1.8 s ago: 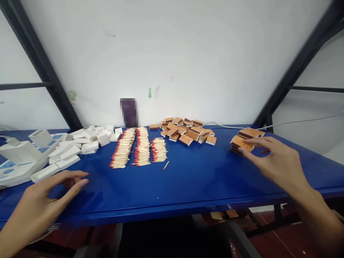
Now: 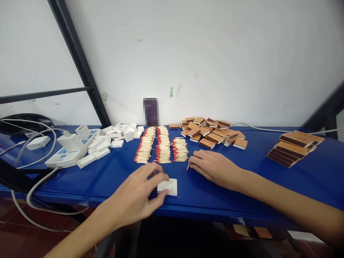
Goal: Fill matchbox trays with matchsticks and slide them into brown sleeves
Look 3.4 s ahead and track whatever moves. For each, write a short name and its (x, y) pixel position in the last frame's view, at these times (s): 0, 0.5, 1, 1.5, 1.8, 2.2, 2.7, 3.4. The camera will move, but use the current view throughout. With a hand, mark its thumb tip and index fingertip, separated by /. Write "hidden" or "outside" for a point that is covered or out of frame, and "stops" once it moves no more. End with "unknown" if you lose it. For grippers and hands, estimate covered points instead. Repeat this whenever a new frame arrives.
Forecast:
red-tipped matchstick: (188, 167) (184, 171) (167, 190) stops
red-tipped matchstick: hidden (142, 163) (143, 166) (144, 167) (143, 170) (164, 185) (166, 189) (166, 189)
red-tipped matchstick: hidden hidden (164, 163) (164, 163) (164, 163) (164, 163) (164, 164) (163, 183)
left hand: (161, 186)/(166, 182) (138, 165)/(140, 164) (138, 164)/(138, 168) (141, 168)/(140, 172) (141, 167)/(139, 172) (161, 181)/(162, 183) (130, 160)/(142, 168) (139, 168)/(139, 171)
right hand: (192, 166)/(192, 168) (185, 168)/(188, 172) (172, 168)/(175, 174) (172, 165)/(171, 166) (172, 165)/(171, 166) (172, 166)/(171, 167) (170, 163)/(171, 165) (167, 193)/(164, 186)

